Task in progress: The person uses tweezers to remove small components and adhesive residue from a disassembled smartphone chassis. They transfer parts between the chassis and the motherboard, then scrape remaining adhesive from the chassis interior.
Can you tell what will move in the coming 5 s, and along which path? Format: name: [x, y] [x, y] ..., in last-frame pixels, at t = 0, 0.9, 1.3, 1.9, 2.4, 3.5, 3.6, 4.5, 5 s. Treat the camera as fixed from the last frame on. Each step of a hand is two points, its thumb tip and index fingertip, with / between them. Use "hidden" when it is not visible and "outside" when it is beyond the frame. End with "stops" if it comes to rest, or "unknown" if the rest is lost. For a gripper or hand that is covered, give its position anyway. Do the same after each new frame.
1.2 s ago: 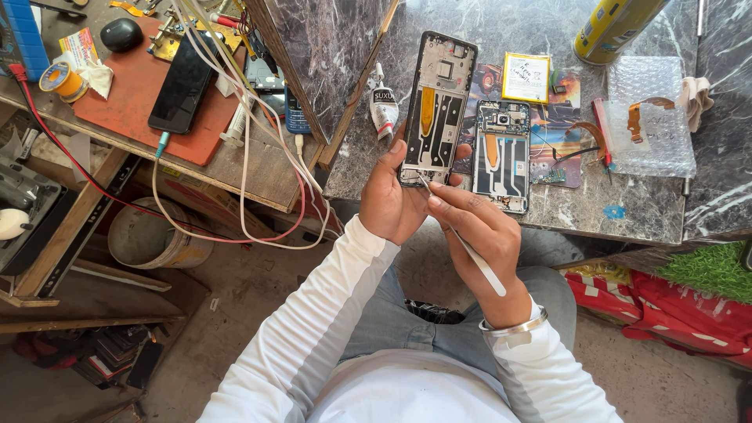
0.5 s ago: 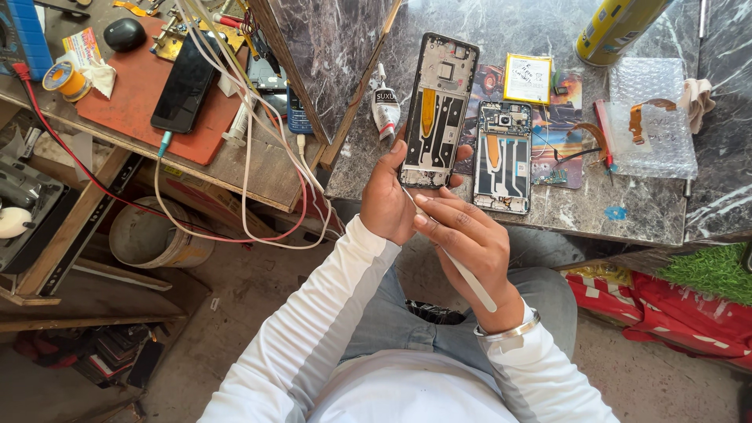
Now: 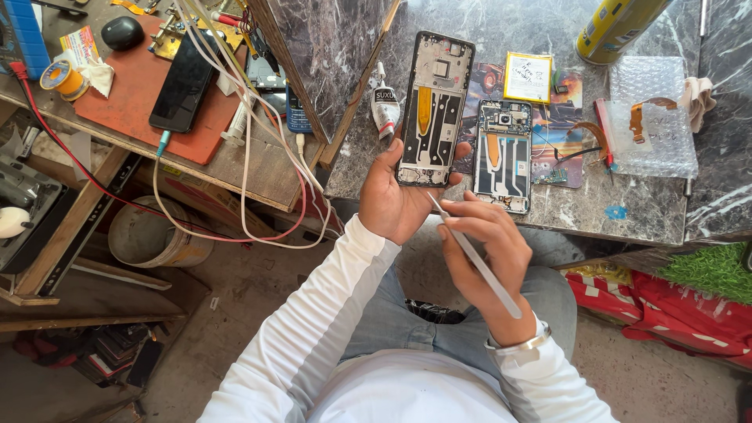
bare smartphone chassis with orange flex strip: [435, 110] [440, 109] [438, 112] [432, 110] [430, 110] [412, 118] [419, 119] [423, 136] [423, 136]
metal tweezers: [475, 257] [496, 201] [495, 202] [476, 221] [491, 219] [619, 177] [617, 178] [583, 164] [580, 181]
left hand: [395, 140]/[427, 113] [397, 143]/[433, 115] [397, 142]/[435, 116] [392, 139]/[434, 118] [387, 135]/[433, 114] [394, 151]/[382, 91] [403, 142]/[390, 82] [464, 207]/[460, 187] [467, 219]/[465, 197]
right hand: [443, 224]/[454, 218] [446, 187]/[452, 179] [444, 186]/[448, 181] [434, 207]/[439, 198] [453, 207]/[462, 199] [574, 161]/[588, 155] [568, 164]/[582, 156] [541, 174]/[540, 170] [527, 193]/[535, 186]

